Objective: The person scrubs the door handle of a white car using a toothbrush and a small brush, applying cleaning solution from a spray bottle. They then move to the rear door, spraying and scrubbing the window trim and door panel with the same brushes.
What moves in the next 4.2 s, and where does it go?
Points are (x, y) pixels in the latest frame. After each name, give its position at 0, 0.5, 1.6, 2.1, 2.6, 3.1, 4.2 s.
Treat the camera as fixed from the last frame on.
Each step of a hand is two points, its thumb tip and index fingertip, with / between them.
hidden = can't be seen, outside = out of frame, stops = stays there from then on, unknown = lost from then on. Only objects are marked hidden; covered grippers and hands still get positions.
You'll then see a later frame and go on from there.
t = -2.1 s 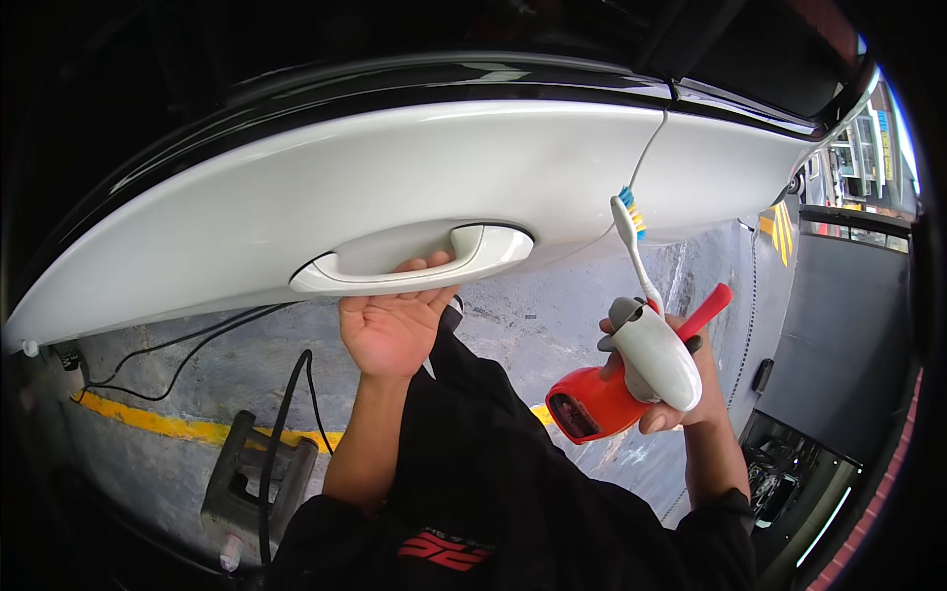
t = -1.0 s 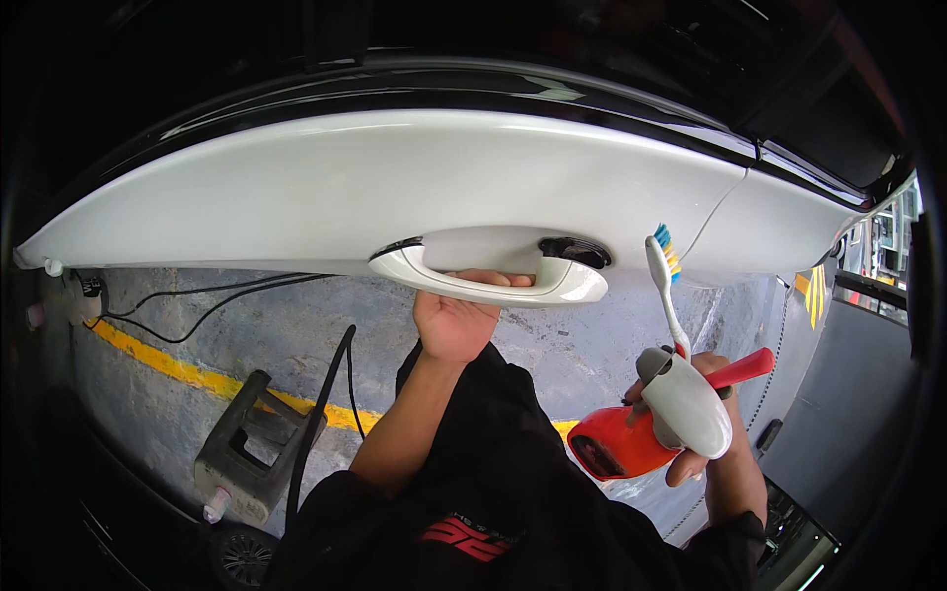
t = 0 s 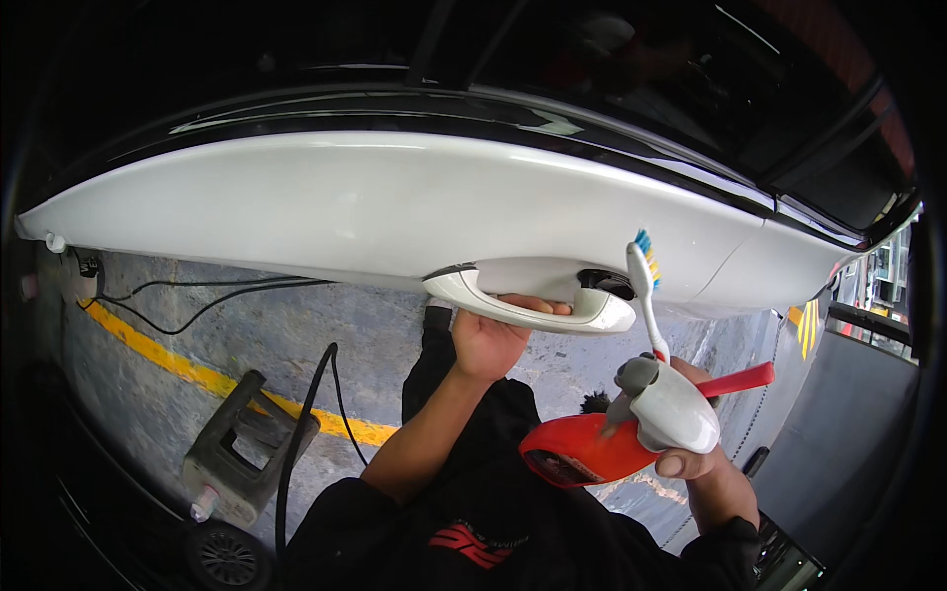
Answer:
red spray bottle with white trigger head: (614, 440) (631, 442) (628, 433) (663, 444) (658, 449) (650, 448) (524, 405)
white and red toothbrush with blue-yellow bristles: (657, 337) (678, 341) (642, 320) (717, 350) (702, 349) (716, 408) (548, 435)
red toothbrush with worn gray bristles: (722, 384) (727, 378) (710, 354) (747, 383) (738, 393) (713, 441) (543, 444)
black detailing brush: (596, 405) (602, 420) hidden hidden hidden hidden (527, 449)
white car door handle: (528, 316) (532, 306) (528, 309) (533, 312) (539, 314) (552, 291) (552, 291)
left hand: (471, 288)/(537, 297) (464, 283)/(521, 276) (473, 284)/(531, 282) (467, 291)/(527, 303) (458, 286)/(517, 295) (529, 344)/(561, 322) (519, 417)/(531, 406)
right hand: (655, 486)/(636, 381) (693, 461)/(644, 370) (657, 459)/(628, 369) (702, 462)/(684, 372) (684, 441)/(667, 388) (653, 463)/(677, 421) (546, 437)/(536, 434)

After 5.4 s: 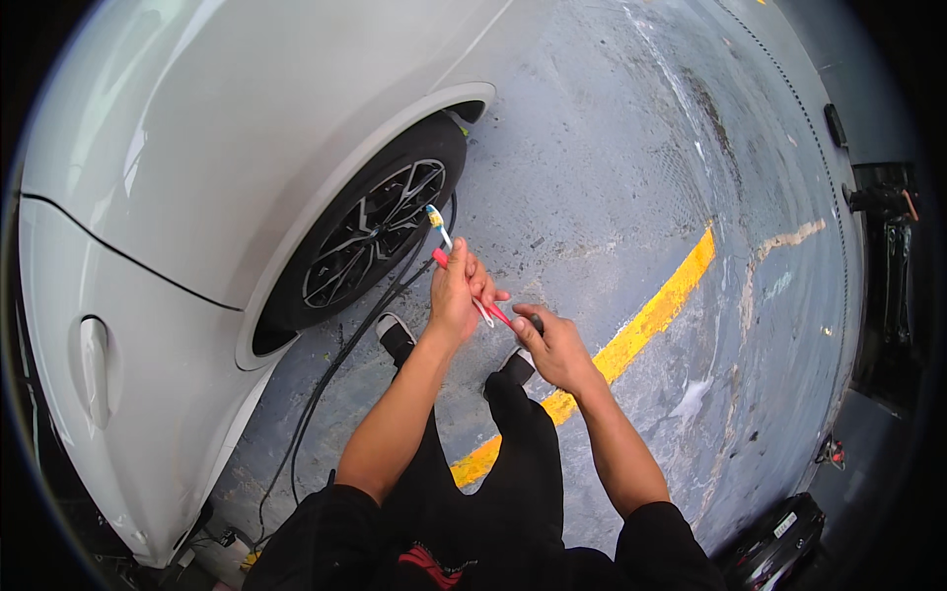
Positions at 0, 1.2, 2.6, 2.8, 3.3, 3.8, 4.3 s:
white and red toothbrush with blue-yellow bristles: (460, 267) (102, 278) (61, 417) (69, 383) (47, 362) hidden hidden
red toothbrush with worn gray bristles: (476, 294) (107, 275) (49, 396) (44, 339) (31, 342) hidden hidden
black detailing brush: (528, 324) (118, 50) hidden hidden (62, 398) (61, 388) (29, 316)
left hand: (455, 238)/(473, 271) (72, 229)/(107, 165) (47, 425)/(71, 409) (61, 437)/(87, 387) (101, 449)/(111, 379) unknown
right hand: (516, 322)/(519, 313) (104, 234)/(119, 178) unknown

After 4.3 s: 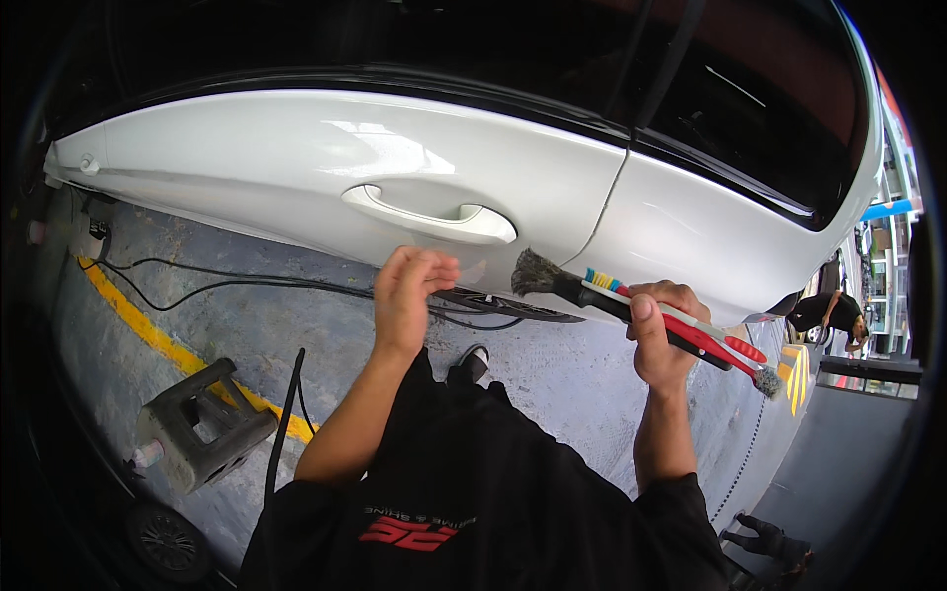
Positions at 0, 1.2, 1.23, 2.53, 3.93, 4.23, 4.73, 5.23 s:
white and red toothbrush with blue-yellow bristles: (673, 312) (581, 225) (580, 235) (553, 266) (585, 340) (540, 348) (481, 343) (457, 319)
red toothbrush with worn gray bristles: (692, 335) (608, 237) (607, 245) (574, 272) (599, 360) (551, 367) (480, 376) (446, 343)
black detailing brush: (618, 307) (497, 214) (496, 216) (472, 202) (549, 285) (525, 268) (510, 264) (501, 264)
white car door handle: (431, 222) (426, 243) (426, 243) (427, 240) (365, 231) (346, 207) (342, 140) (391, 133)
left hand: (420, 254)/(442, 258) (386, 238)/(414, 232) (387, 239)/(414, 232) (390, 235)/(414, 223) (345, 211)/(357, 220) (334, 194)/(353, 193) (334, 170)/(350, 160) (363, 162)/(395, 166)
right hand: (634, 299)/(636, 298) (528, 235)/(537, 221) (528, 235)/(536, 221) (511, 245)/(515, 234) (556, 308)/(560, 307) (512, 303)/(536, 301) (481, 293)/(503, 300) (473, 280)/(487, 291)

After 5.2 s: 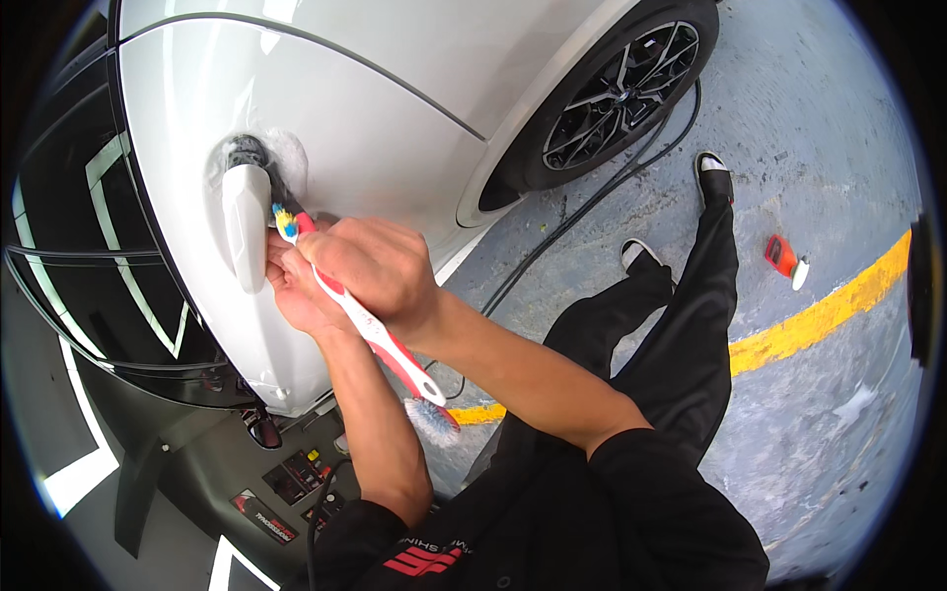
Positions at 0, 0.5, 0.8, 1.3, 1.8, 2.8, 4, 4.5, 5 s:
white and red toothbrush with blue-yellow bristles: (348, 303) (334, 292) (332, 296) (366, 270) (425, 267) (170, 320) (159, 299) (180, 267) (230, 373)
red toothbrush with worn gray bristles: (373, 340) (359, 337) (357, 339) (382, 303) (453, 310) (170, 364) (152, 324) (174, 289) (240, 409)
black detailing brush: (289, 204) (283, 189) (279, 204) (333, 232) (391, 261) (213, 314) (201, 312) (212, 290) (219, 342)
white car door handle: (246, 226) (244, 220) (246, 216) (243, 199) (272, 216) (384, 217) (372, 225) (361, 228) (366, 193)
left hand: (263, 259)/(255, 243) (263, 244)/(254, 230) (261, 247)/(248, 237) (257, 239)/(246, 223) (277, 236)/(262, 223) (342, 231)/(333, 196) (353, 243)/(337, 211) (347, 223)/(340, 220) (335, 219)/(330, 192)
right hand: (306, 251)/(318, 243) (292, 218)/(322, 233) (290, 230)/(304, 239) (306, 224)/(338, 244) (364, 237)/(387, 230) (173, 280)/(196, 273) (178, 287)/(196, 273) (198, 273)/(215, 265) (216, 335)/(216, 345)

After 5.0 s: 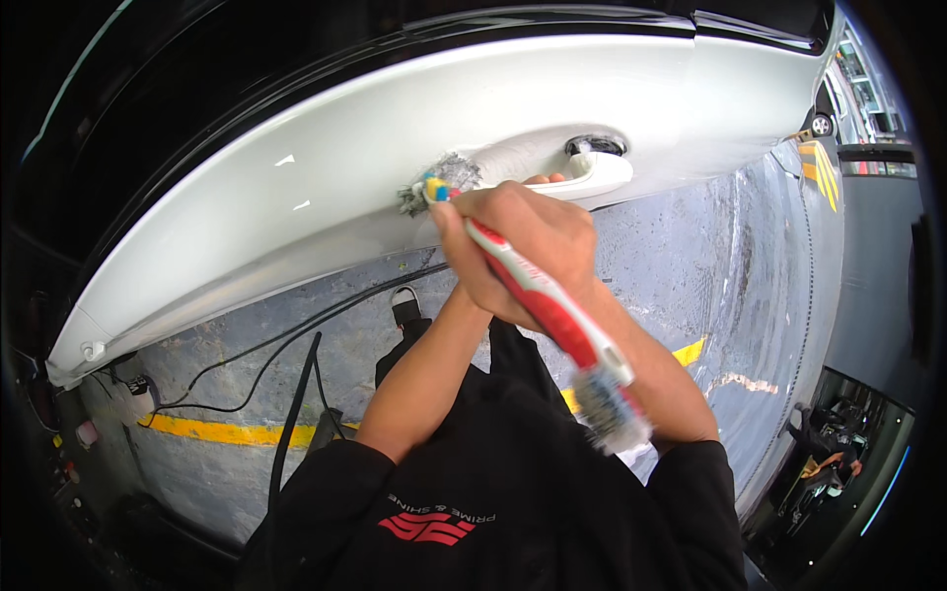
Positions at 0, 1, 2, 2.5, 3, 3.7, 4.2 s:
white and red toothbrush with blue-yellow bristles: (511, 259) (633, 319) (468, 299) (466, 278) (465, 278) (459, 273) (494, 322)
red toothbrush with worn gray bristles: (540, 310) (633, 339) (469, 318) (460, 301) (460, 300) (451, 297) (496, 335)
black detailing brush: (429, 199) (599, 300) (473, 265) (465, 259) (459, 260) (455, 261) (456, 322)
white car door handle: (547, 188) (556, 169) (522, 117) (527, 116) (519, 105) (520, 109) (538, 175)
left hand: (515, 182)/(536, 167) (517, 159)/(517, 155) (622, 75)/(544, 100) (614, 71)/(555, 104) (600, 67)/(545, 90) (599, 82)/(536, 91) (525, 241)/(557, 187)
right hand: (458, 190)/(495, 208) (629, 302)/(612, 298) (478, 253)/(480, 261) (476, 246)/(470, 252) (465, 249)/(459, 255) (475, 238)/(464, 242) (475, 304)/(457, 305)

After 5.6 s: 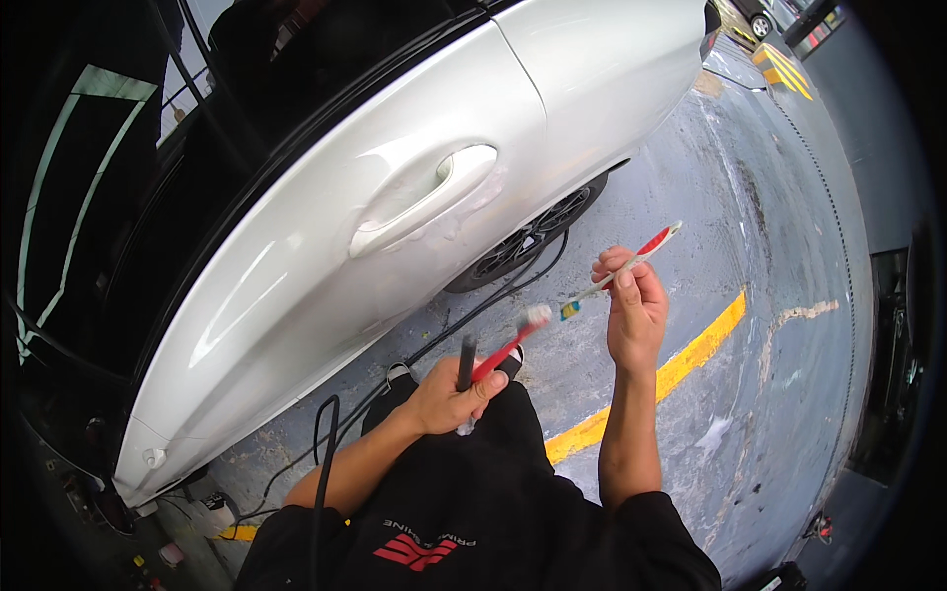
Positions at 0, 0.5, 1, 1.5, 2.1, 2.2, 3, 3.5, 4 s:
white and red toothbrush with blue-yellow bristles: (621, 269) (569, 273) (643, 185) (617, 206) (520, 209) (494, 197) (438, 222) (462, 220) (429, 231)
red toothbrush with worn gray bristles: (496, 359) (521, 317) (443, 307) (426, 280) (420, 277) (424, 276) stops
black detailing brush: (466, 384) (499, 332) (457, 313) (445, 282) stops
white car door handle: (426, 208) (426, 208) (426, 208) (432, 216) (439, 226) stops
left hand: (500, 380)/(477, 400) (540, 333)/(547, 341) (433, 285)/(470, 310) (411, 279)/(442, 288) (420, 280)/(446, 285) (424, 281)/(448, 285) (428, 275)/(451, 281) (433, 276)/(455, 281) (437, 268)/(452, 275)
right hand: (622, 274)/(612, 260) (526, 284)/(526, 273) (620, 194)/(618, 201) (760, 226)/(584, 213) (549, 207)/(494, 206) (514, 203)/(475, 198) (457, 218)/(420, 218) (477, 222)/(436, 220) (452, 229)/(413, 225)

